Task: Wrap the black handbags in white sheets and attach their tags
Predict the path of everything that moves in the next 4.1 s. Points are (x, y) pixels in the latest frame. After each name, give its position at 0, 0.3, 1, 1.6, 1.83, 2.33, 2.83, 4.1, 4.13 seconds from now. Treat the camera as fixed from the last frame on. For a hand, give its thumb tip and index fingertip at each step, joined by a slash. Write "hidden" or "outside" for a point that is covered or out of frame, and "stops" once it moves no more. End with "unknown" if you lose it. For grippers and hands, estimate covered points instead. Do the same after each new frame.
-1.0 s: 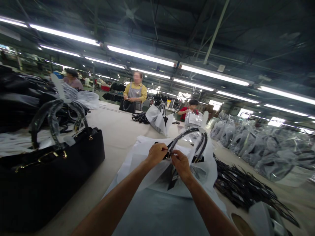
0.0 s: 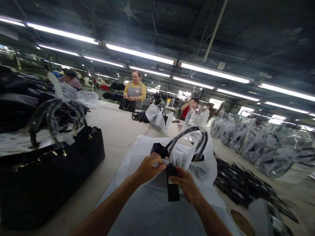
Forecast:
black hang tag: (172, 184) (178, 186) (172, 158) (171, 157) (171, 156) (168, 159) (154, 176) (157, 184) (157, 184)
left hand: (165, 165)/(161, 169) (161, 170)/(160, 172) (163, 170)/(158, 170) (159, 157)/(159, 159) (160, 155)/(159, 157) (162, 161)/(162, 160) (155, 177)/(153, 174) (182, 138)/(177, 139) (182, 137)/(177, 139)
right hand: (169, 177)/(170, 170) (176, 186)/(175, 182) (166, 164)/(168, 161) (164, 161)/(165, 160) (164, 159)/(164, 160) (164, 163)/(162, 166) (176, 167)/(175, 168) (180, 194)/(178, 190) (180, 190)/(178, 188)

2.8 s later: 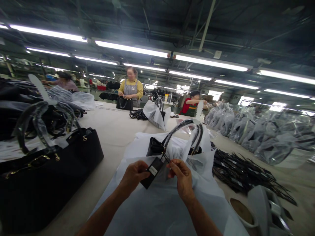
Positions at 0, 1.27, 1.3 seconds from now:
black hang tag: (152, 172) (156, 180) (156, 180)
left hand: (151, 173)/(149, 171) (178, 132)/(173, 134) (177, 131)/(172, 134)
right hand: (171, 162)/(171, 163) (179, 187)/(177, 184) (179, 184)/(177, 182)

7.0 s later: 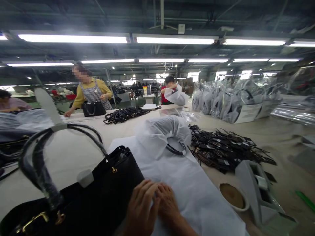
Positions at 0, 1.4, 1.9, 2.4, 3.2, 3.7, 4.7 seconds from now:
black handbag with gold emblem: (84, 203) (84, 203) (84, 203) (84, 203) outside (99, 222) (143, 187)
right hand: (154, 196)/(150, 188) (154, 130)/(153, 129) (167, 177)/(165, 175) (167, 213)/(163, 204) (164, 215)/(162, 202) (165, 215)/(162, 202) (168, 212)/(163, 202)

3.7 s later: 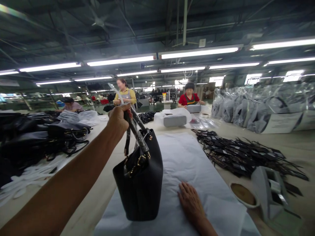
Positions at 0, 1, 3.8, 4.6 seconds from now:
black handbag with gold emblem: (147, 172) (165, 162) (172, 164) (182, 176)
right hand: (180, 193)/(178, 185) (183, 192)/(179, 185) (237, 180)/(238, 185) (189, 141)/(187, 140)

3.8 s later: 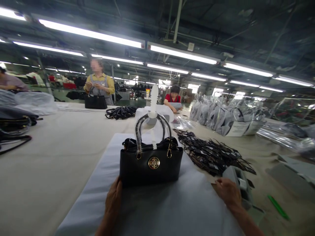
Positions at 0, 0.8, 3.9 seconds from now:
right hand: (215, 180)/(215, 185) (173, 141)/(172, 140) (177, 151)/(178, 152)

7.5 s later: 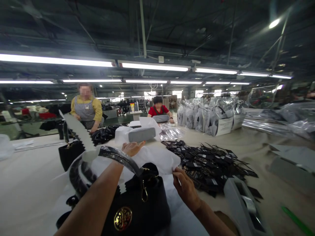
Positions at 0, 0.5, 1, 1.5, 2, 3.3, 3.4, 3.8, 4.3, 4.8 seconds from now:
white wrapping sheet: (160, 167) (164, 181) (160, 230) outside outside outside outside outside outside outside
right hand: (176, 176)/(171, 175) (178, 171)/(174, 171) (175, 218)/(168, 215) outside (133, 200)/(128, 191) unknown

